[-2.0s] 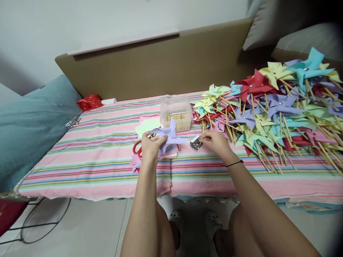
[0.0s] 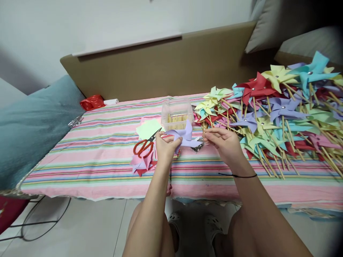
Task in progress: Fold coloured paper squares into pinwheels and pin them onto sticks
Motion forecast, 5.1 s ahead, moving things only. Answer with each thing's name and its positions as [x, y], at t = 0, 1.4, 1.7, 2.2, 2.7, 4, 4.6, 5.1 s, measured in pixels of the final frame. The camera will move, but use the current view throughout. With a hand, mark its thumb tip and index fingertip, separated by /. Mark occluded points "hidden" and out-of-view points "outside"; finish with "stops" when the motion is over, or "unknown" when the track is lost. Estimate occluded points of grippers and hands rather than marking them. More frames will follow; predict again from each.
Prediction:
purple paper pinwheel: [185, 137] [185, 136] [185, 136] [186, 137] [187, 137] [192, 140] stops
silver thumbtack: [203, 136] [189, 140] [189, 140] [189, 140] [189, 141] [190, 143] [190, 142] hidden
left hand: [183, 137]/[166, 133] [189, 138]/[171, 132] [188, 138]/[171, 132] [189, 139]/[171, 133] [189, 139]/[172, 133] [191, 142]/[174, 134] [192, 141]/[174, 135] [196, 142]/[180, 133]
right hand: [204, 135]/[204, 132] [191, 139]/[190, 139] [191, 139]/[191, 139] [191, 140]/[191, 139] [191, 140]/[191, 140] [193, 142]/[205, 124] [193, 141]/[205, 122] [193, 141]/[203, 126]

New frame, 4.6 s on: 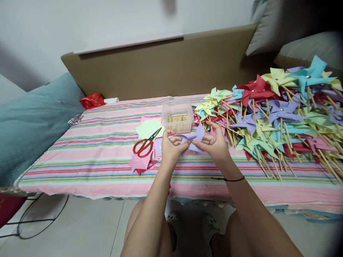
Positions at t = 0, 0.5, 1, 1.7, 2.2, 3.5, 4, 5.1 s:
purple paper pinwheel: [191, 140] [192, 140] [174, 134] [142, 135] [144, 136] hidden hidden outside
left hand: [192, 141]/[175, 135] [196, 142]/[180, 133] [172, 133]/[159, 131] [140, 136]/[136, 138] [142, 136]/[140, 135] unknown
right hand: [193, 141]/[205, 123] [193, 141]/[203, 126] [193, 133]/[200, 126] unknown

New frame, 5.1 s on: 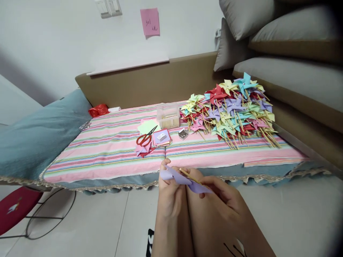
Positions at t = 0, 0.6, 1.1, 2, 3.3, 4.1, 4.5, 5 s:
purple paper pinwheel: [185, 181] [178, 181] [178, 178] [180, 176] [177, 176] [175, 181] [173, 184] [172, 186]
wooden stick: [192, 178] [186, 178] [186, 175] [186, 173] [183, 172] [182, 177] [181, 179] [181, 181]
left hand: [181, 175]/[168, 161] [173, 169]/[165, 161] [171, 165]/[164, 163] [170, 161]/[165, 162] [173, 162]/[165, 164] [169, 166]/[166, 166] [162, 168]/[167, 163] [161, 170]/[167, 162]
right hand: [203, 187]/[199, 193] [197, 186]/[190, 182] [195, 184]/[189, 177] [195, 181]/[189, 174] [196, 182]/[186, 169] [195, 188]/[186, 172] [200, 187]/[186, 173] [199, 190]/[187, 175]

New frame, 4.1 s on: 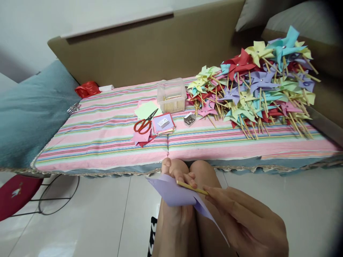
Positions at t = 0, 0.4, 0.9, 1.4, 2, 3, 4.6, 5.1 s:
purple paper pinwheel: [185, 196] [182, 200] [181, 203] [185, 155] [190, 150] [200, 147] hidden [251, 82]
silver thumbtack: hidden hidden hidden hidden [190, 151] [205, 154] hidden hidden
wooden stick: [195, 189] [195, 194] [195, 195] [196, 182] [201, 177] [212, 188] hidden hidden
left hand: [176, 174]/[171, 169] [165, 175]/[171, 164] [164, 177]/[172, 162] [183, 156]/[165, 149] [183, 154]/[177, 152] [218, 182]/[209, 180] unknown
right hand: [213, 203]/[205, 187] [221, 203]/[206, 190] [220, 207]/[206, 193] [200, 192]/[198, 194] [202, 187]/[201, 193] [213, 200]/[208, 202] unknown

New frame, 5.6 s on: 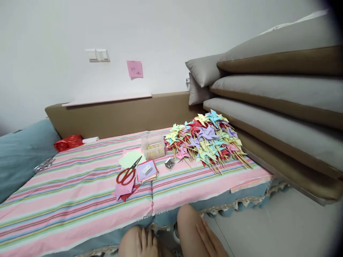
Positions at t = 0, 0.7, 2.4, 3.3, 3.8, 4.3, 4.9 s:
purple paper square with diagonal slits: [146, 171] [146, 171] [146, 171] [146, 171] [146, 173] [130, 172] [144, 184]

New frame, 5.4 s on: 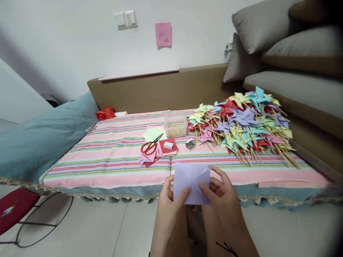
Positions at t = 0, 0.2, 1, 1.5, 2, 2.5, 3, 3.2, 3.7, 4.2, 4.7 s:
purple paper square with diagonal slits: [192, 183] [197, 194] [200, 198] [196, 198] [196, 197] [197, 197] [195, 198] [190, 195] [192, 197] [197, 196] [192, 197]
left hand: [189, 187]/[182, 177] [198, 193]/[188, 184] [201, 198]/[190, 185] [197, 197]/[182, 186] [196, 195]/[181, 185] [196, 195]/[183, 184] [196, 195]/[177, 183] [191, 193]/[172, 185] [194, 195]/[174, 185] [192, 193]/[182, 184] [195, 196]/[177, 185]
right hand: [201, 181]/[209, 167] [208, 193]/[213, 175] [214, 192]/[215, 189] [210, 193]/[213, 189] [209, 192]/[212, 187] [210, 193]/[212, 187] [210, 192]/[212, 183] [215, 196]/[211, 189] [208, 203]/[205, 203] [204, 196]/[206, 193] [201, 197]/[206, 179]

